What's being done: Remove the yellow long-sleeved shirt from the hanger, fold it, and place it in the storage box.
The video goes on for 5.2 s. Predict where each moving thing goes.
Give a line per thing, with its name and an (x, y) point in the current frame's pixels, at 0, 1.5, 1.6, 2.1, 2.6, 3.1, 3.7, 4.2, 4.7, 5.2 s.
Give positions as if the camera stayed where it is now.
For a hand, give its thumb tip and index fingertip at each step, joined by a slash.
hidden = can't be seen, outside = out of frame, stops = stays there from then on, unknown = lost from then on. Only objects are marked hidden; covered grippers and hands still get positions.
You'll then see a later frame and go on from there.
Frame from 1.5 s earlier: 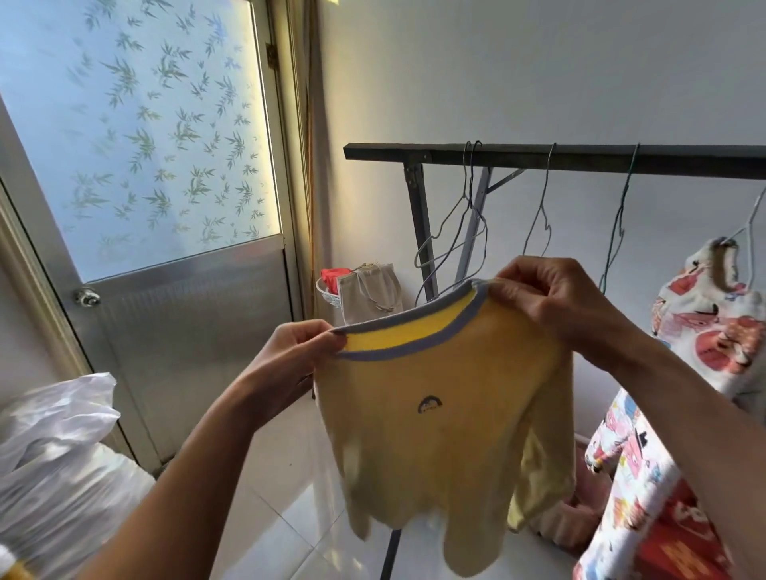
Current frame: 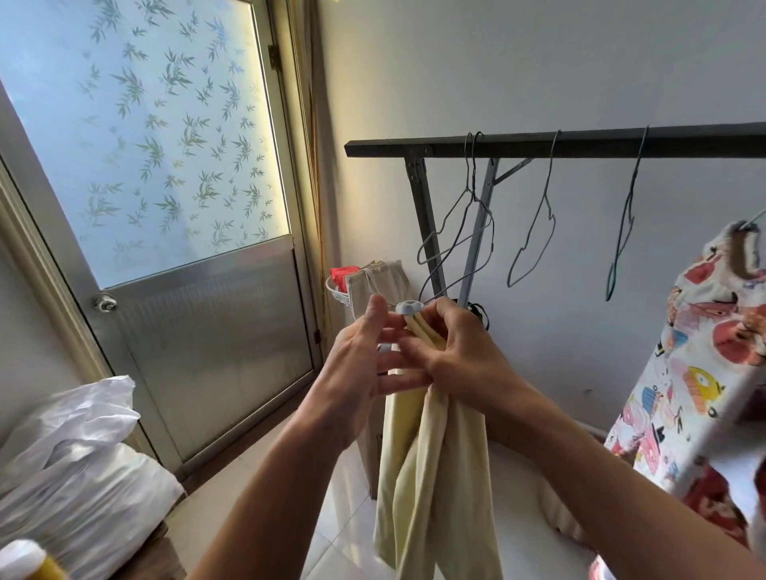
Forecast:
yellow long-sleeved shirt: (437, 460) (363, 405) (363, 405) (373, 378) (363, 402) (372, 403) (404, 399) (386, 444) (398, 425) (378, 422)
left hand: (388, 300)/(421, 322) (389, 248)/(373, 265) (387, 246)/(369, 262) (365, 222)/(363, 257) (402, 220)/(394, 264) (388, 215)/(379, 236) (389, 363)/(397, 354) (387, 347)/(389, 349) (372, 347)/(354, 322) (365, 331)/(363, 340)
right hand: (398, 331)/(408, 325) (398, 374)/(391, 359) (393, 392)/(387, 378) (457, 330)/(458, 333) (432, 325)/(417, 339) (410, 332)/(391, 331) (434, 292)/(410, 286) (400, 391)/(390, 298) (418, 340)/(406, 326) (412, 365)/(401, 360)

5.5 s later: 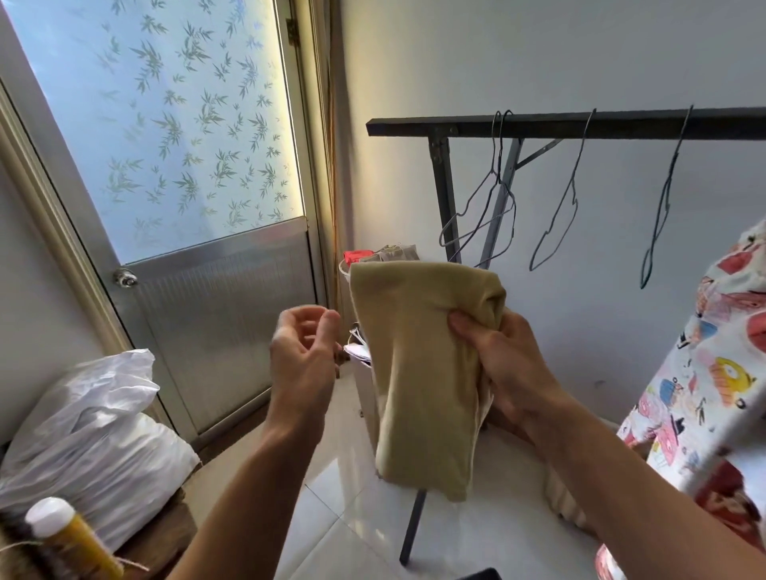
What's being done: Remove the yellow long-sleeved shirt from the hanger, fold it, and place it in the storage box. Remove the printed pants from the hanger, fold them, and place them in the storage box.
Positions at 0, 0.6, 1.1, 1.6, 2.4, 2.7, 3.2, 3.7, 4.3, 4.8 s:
yellow long-sleeved shirt: (425, 371) (355, 368) (344, 437) (487, 463) (513, 466) (435, 481) (384, 550) outside outside outside
left hand: (340, 315)/(346, 321) (353, 369)/(380, 371) (378, 429)/(338, 381) (466, 475)/(426, 425) (437, 484)/(428, 483) (407, 497)/(374, 497) outside outside outside (405, 577)/(405, 569)
right hand: (446, 310)/(444, 305) (407, 371)/(383, 370) (393, 381)/(414, 337) (438, 357)/(451, 386) (473, 430)/(433, 486) (416, 503)/(407, 502) outside outside outside (429, 576)/(420, 574)

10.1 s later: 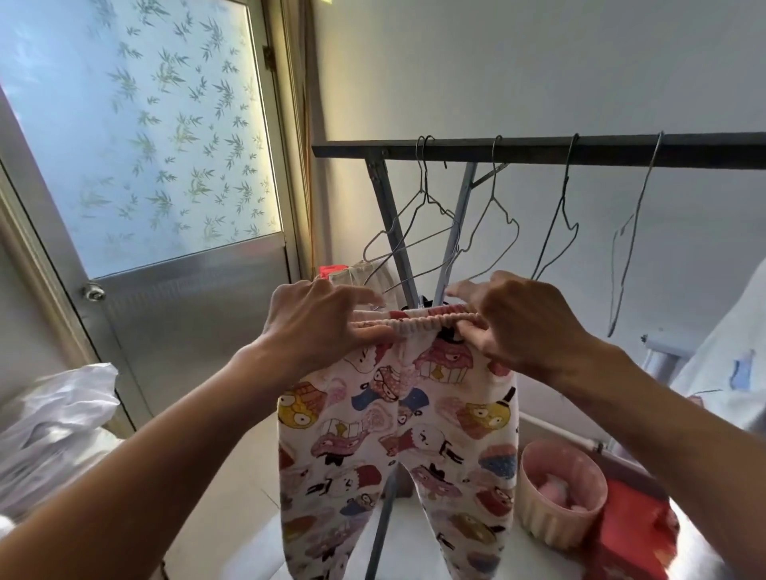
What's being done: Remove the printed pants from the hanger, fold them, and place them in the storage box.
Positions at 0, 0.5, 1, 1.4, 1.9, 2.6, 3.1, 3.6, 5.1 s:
cupcake-printed pants: (401, 425) (398, 434) (401, 465) (367, 417) (364, 421) (338, 443) (310, 466) (325, 456) (307, 435)
left hand: (404, 326)/(382, 288) (403, 312)/(359, 339) (371, 310)/(349, 311) (362, 322)/(333, 297) (316, 285)/(340, 303) (304, 459)/(310, 432) (276, 417)/(279, 377) (253, 369)/(223, 336) (292, 382)/(288, 360)
right hand: (450, 315)/(444, 287) (418, 326)/(434, 316) (357, 357)/(385, 311) (386, 307)/(397, 265) (393, 341)/(372, 338) (363, 321)/(340, 326) (333, 429)/(314, 392) (331, 351)/(363, 304) (351, 338)/(355, 297)

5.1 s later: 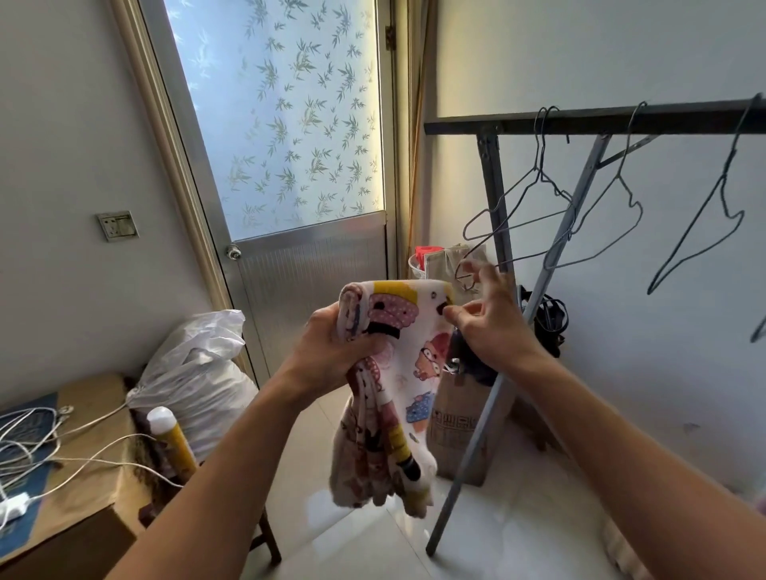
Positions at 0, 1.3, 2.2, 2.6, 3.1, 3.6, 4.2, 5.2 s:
cupcake-printed pants: (393, 389) (400, 389) (385, 393) (374, 374) (364, 339) (358, 405) (398, 452) outside
left hand: (385, 340)/(383, 321) (358, 380)/(383, 365) (359, 356)/(321, 293) (374, 333)/(347, 266) (380, 325)/(364, 329) (321, 380)/(346, 363) (385, 418)/(365, 429) outside
right hand: (442, 310)/(450, 271) (440, 313)/(412, 313) (421, 328)/(450, 304) (379, 365)/(387, 295) (366, 346)/(377, 311) (383, 357)/(405, 335) (410, 428)/(412, 424) outside

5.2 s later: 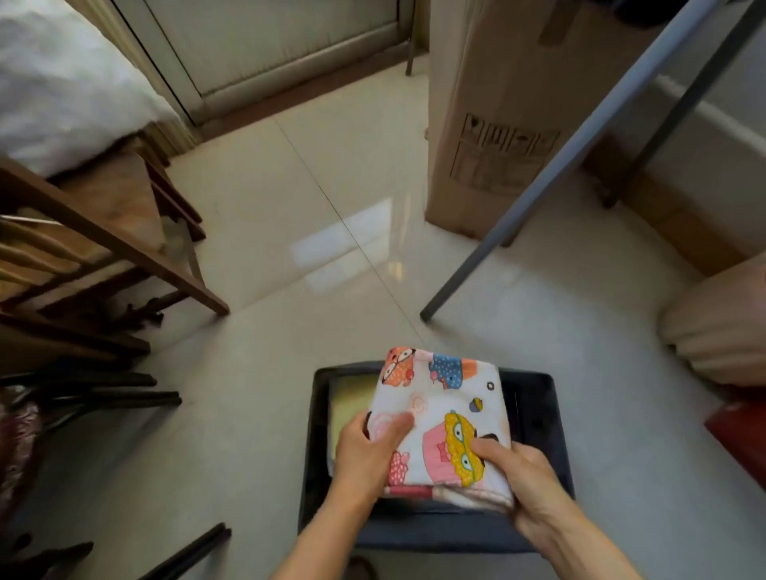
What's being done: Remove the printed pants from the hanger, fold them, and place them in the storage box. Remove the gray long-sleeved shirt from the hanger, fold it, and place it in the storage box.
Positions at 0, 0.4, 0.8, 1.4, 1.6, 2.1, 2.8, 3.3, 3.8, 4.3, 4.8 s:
cupcake-printed pants: (440, 425) (464, 426) (441, 421) (442, 425) (442, 425) (442, 425) (442, 425) hidden hidden hidden hidden
left hand: (409, 421)/(401, 420) (400, 440)/(390, 415) (403, 448)/(395, 415) (410, 423)/(405, 413) (420, 422)/(419, 415) (615, 437)/(625, 415) unknown
right hand: (467, 451)/(463, 447) (481, 440)/(482, 432) (457, 429)/(463, 422) (442, 422)/(447, 409) (453, 429)/(447, 417) (736, 495)/(664, 454) unknown

